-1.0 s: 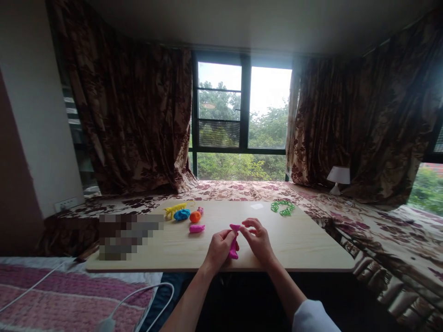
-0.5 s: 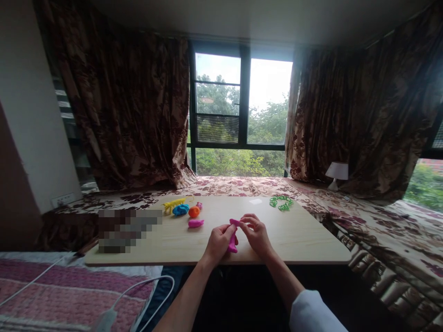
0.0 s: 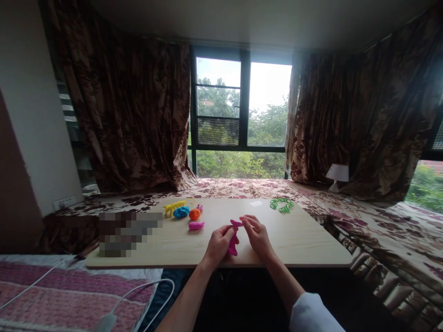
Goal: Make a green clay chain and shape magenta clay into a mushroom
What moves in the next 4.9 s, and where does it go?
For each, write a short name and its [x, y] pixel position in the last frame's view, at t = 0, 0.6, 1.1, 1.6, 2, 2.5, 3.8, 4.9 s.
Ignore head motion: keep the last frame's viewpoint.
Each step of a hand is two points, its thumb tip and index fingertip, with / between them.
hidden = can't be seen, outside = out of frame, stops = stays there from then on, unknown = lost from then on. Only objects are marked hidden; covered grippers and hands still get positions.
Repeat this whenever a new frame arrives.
magenta clay mushroom: [235, 236] [231, 222] [235, 223] [234, 224] [235, 224] [235, 223] [230, 229] [233, 231]
left hand: [235, 228]/[239, 230] [231, 226]/[232, 218] [232, 226]/[230, 217] [234, 227]/[232, 222] [235, 229]/[232, 223] [231, 225]/[231, 224] [230, 224]/[234, 227] [232, 223]/[235, 228]
right hand: [245, 221]/[240, 220] [238, 228]/[238, 225] [243, 224]/[241, 222] [242, 225]/[242, 221] [242, 225]/[240, 224] [241, 226]/[238, 224] [237, 231]/[234, 227] [238, 229]/[234, 226]

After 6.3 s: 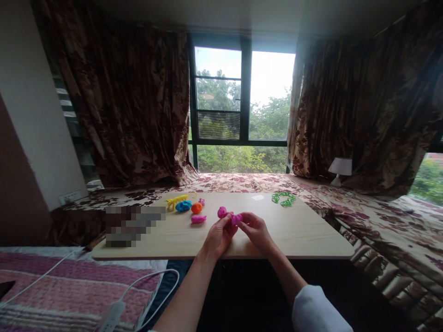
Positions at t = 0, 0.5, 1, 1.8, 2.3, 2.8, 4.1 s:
magenta clay mushroom: [229, 216] [236, 211] [234, 211] [238, 219] [234, 217] [234, 216] [241, 218]
left hand: [230, 216]/[231, 214] [237, 219]/[237, 215] [239, 223]/[238, 218] [239, 226]/[238, 222] [237, 224]/[232, 219] [238, 225]/[235, 223] [239, 225]/[237, 225]

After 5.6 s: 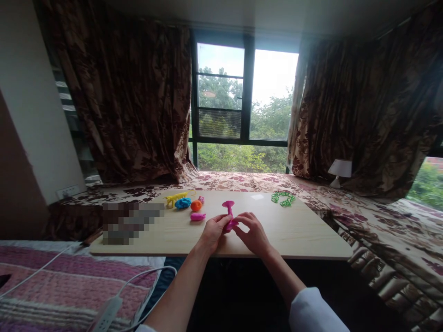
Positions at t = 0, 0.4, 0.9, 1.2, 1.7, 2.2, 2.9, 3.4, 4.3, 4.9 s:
left hand: [232, 216]/[234, 217] [233, 216]/[234, 218] [232, 215]/[233, 218] [234, 216]/[235, 219] [231, 215]/[233, 216] [232, 217]/[234, 215] [230, 217]/[232, 214] [231, 217]/[233, 212] [228, 216]/[228, 207] [231, 217]/[229, 207]

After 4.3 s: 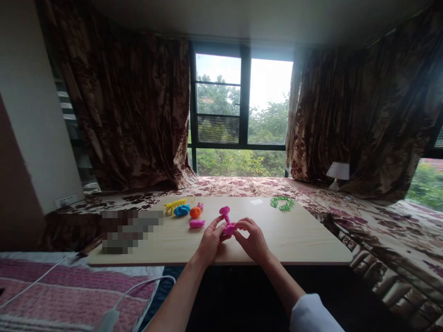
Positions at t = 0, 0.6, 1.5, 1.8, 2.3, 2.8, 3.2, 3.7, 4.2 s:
left hand: [227, 223]/[227, 214] [229, 224]/[228, 214] [234, 230]/[232, 226] stops

